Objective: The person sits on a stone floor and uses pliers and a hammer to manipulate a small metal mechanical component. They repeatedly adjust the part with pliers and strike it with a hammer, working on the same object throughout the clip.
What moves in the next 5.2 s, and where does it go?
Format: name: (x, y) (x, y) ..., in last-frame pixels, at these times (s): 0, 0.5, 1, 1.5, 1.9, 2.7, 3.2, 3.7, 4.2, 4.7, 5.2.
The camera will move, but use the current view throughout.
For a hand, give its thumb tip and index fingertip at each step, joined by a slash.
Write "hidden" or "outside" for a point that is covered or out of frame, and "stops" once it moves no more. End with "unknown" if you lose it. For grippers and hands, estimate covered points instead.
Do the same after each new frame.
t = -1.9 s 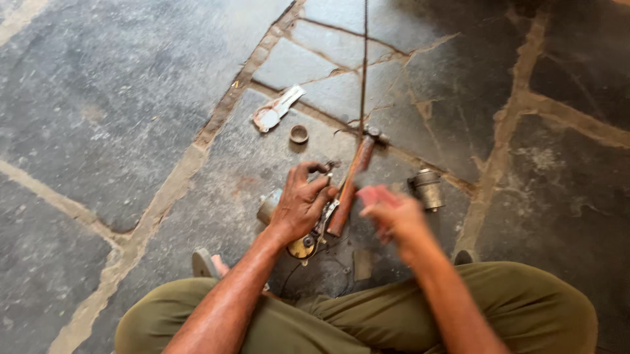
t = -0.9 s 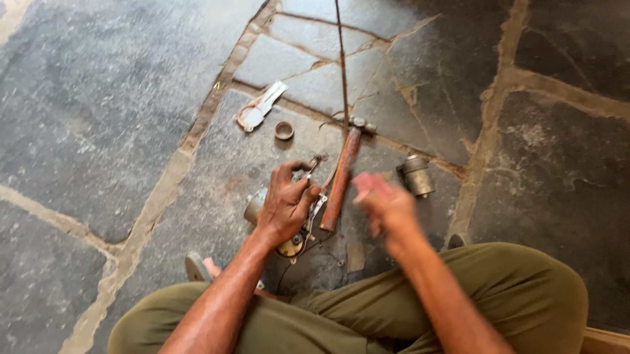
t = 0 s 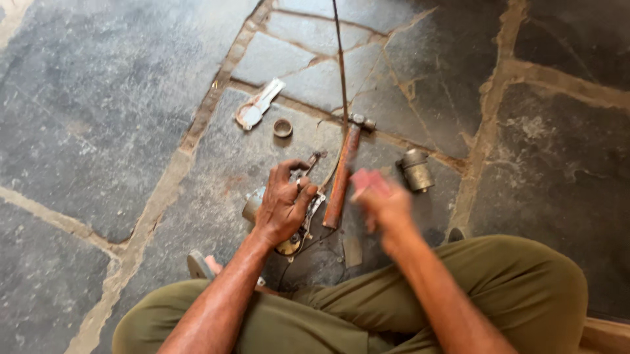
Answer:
red-handled pliers: (366, 180) (377, 174) (371, 174) (346, 194) (362, 186) (397, 173) (373, 174) (352, 194) (325, 206) (313, 205) (313, 206)
metal wiper motor assembly with cable: (294, 227) (292, 227) (293, 227) (293, 227) (291, 229) (285, 231) (287, 231) (282, 227) stops
thin metal punch: (298, 183) (289, 202) (298, 188) hidden hidden hidden hidden hidden (295, 199) hidden hidden
left hand: (314, 188)/(314, 189) (314, 189)/(310, 191) (320, 194)/(308, 192) (308, 174)/(306, 200) (308, 175)/(306, 201) (308, 175)/(302, 202) (304, 180)/(297, 192) (283, 199)/(274, 178) (295, 206)/(296, 196) (295, 210)/(295, 198) (295, 211)/(296, 201)
right hand: (359, 193)/(373, 173) (363, 189)/(371, 173) (358, 193)/(369, 173) (334, 225)/(343, 189) (344, 208)/(354, 182) (375, 191)/(394, 171) (361, 188)/(374, 169) (338, 214)/(361, 185) (318, 231)/(334, 182) (326, 219)/(316, 184) (338, 221)/(322, 187)

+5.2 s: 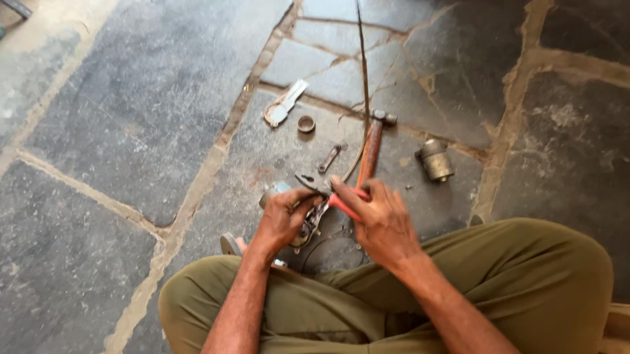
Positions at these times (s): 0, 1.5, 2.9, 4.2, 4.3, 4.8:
red-handled pliers: (333, 195) (337, 206) (391, 170) (381, 184) (319, 222) (333, 202)
left hand: (317, 202)/(318, 193) (274, 158)/(282, 150) (297, 161)/(313, 175) (306, 161)/(308, 183) (303, 162)/(309, 181) (295, 162)/(306, 180)
right hand: (358, 210)/(341, 175) (338, 229)/(344, 189) (363, 187)/(376, 170) (363, 192)/(385, 175) (317, 234)/(325, 206) (329, 220)/(339, 196)

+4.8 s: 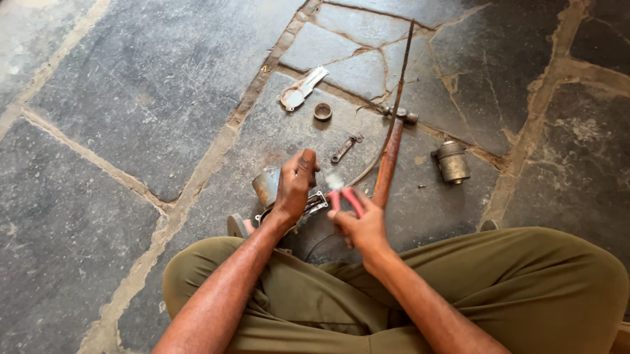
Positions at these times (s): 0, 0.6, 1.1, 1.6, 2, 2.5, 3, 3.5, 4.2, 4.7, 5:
red-handled pliers: (341, 195) (312, 213) (316, 209) (307, 224) (370, 167) (378, 168) (410, 156) (422, 171) (372, 189) (318, 216) (382, 183)
thin metal punch: hidden hidden hidden (288, 172) (289, 193) (294, 191) (294, 187) stops
left hand: (309, 149)/(316, 169) (297, 145)/(307, 157) (303, 146)/(306, 166) (312, 155)/(307, 164) (276, 139)/(284, 166) (286, 140)/(291, 168) (308, 161)/(302, 170) (305, 191)/(306, 182) stops
right hand: (335, 212)/(347, 189) (308, 233)/(317, 205) (315, 238)/(323, 205) (302, 252)/(304, 211) (359, 193)/(367, 164) (366, 184)/(371, 165) (394, 169)/(410, 149) (415, 188)/(434, 160) (357, 191)/(371, 187) (307, 246)/(318, 197) (360, 195)/(373, 176)

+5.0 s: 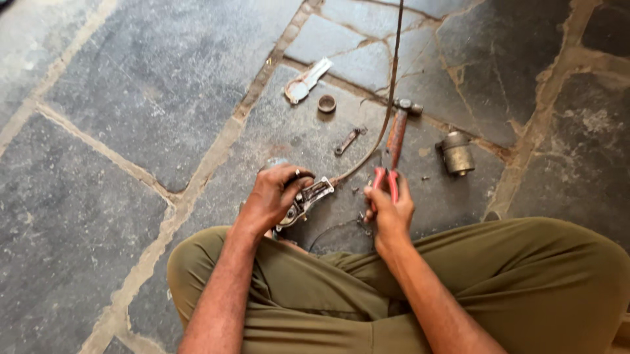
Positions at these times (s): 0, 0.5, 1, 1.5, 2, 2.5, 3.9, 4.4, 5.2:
red-handled pliers: (386, 176) (388, 177) (356, 185) (315, 207) (315, 207) (291, 237) (330, 168) (328, 193) (363, 168)
thin metal punch: (297, 174) (295, 172) (294, 173) (294, 174) (293, 171) (282, 165) hidden hidden (298, 176)
left hand: (309, 182)/(309, 175) (307, 179)/(306, 178) (307, 175)/(300, 183) (306, 173)/(298, 188) (307, 170)/(303, 181) (288, 169)/(278, 178) (306, 189)/(310, 185) (301, 191)/(306, 190) (307, 181)/(308, 178)
right hand: (363, 187)/(377, 169) (359, 188)/(380, 168) (337, 202)/(350, 177) (310, 239)/(315, 193) (311, 235)/(310, 197) (306, 257)/(296, 224) (343, 192)/(330, 164) (336, 198)/(326, 171) (353, 182)/(368, 160)

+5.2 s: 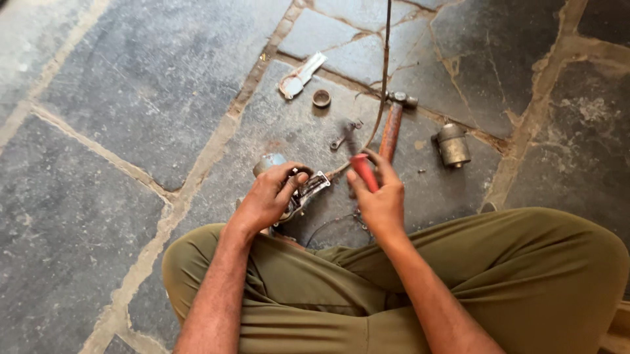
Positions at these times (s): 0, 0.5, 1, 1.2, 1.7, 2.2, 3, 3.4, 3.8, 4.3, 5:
red-handled pliers: (359, 162) (381, 172) (346, 186) (337, 187) (347, 183) (360, 174) (309, 202) (377, 166) (379, 167) (377, 169) (342, 155)
thin metal punch: (294, 172) (299, 170) (299, 169) (297, 170) (295, 169) (290, 166) (284, 164) (258, 152) (291, 162) (291, 164) (296, 168)
left hand: (303, 177)/(304, 173) (308, 169)/(298, 181) (310, 168)/(300, 179) (308, 168)/(298, 178) (306, 168)/(298, 179) (299, 165)/(298, 175) (299, 160)/(295, 175) (269, 151)/(278, 162) (306, 162)/(307, 169) (304, 165)/(307, 171) (304, 173)/(307, 172)
right hand: (350, 177)/(364, 154) (353, 178)/(375, 163) (327, 204)/(344, 182) (324, 206)/(342, 180) (332, 199)/(341, 181) (342, 188)/(354, 172) (310, 223)/(315, 185) (359, 174)/(384, 151) (361, 176)/(384, 156) (360, 178)/(384, 158) (343, 169)/(337, 138)

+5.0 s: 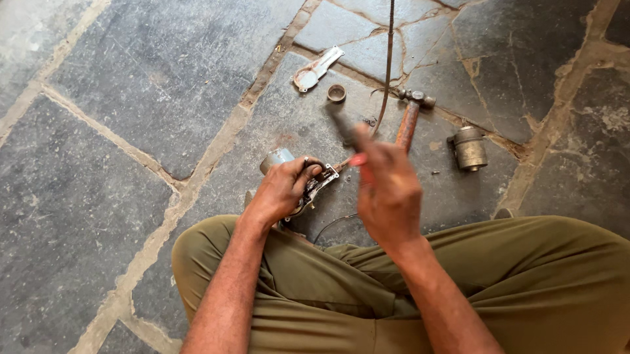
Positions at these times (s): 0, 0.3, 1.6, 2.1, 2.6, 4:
red-handled pliers: (356, 152) (378, 149) (359, 172) (323, 201) (336, 185) (344, 180)
thin metal punch: (306, 163) (305, 163) (307, 158) (306, 152) (302, 153) (298, 153)
left hand: (315, 169)/(318, 167) (314, 172)/(315, 172) (319, 157)/(312, 163) (319, 148)/(312, 160) (317, 147)/(310, 159) (311, 148)/(308, 163)
right hand: (356, 167)/(353, 135) (365, 157)/(382, 123) (340, 190)/(367, 159) (315, 223)/(324, 188) (326, 202)/(330, 186) (328, 193)/(334, 178)

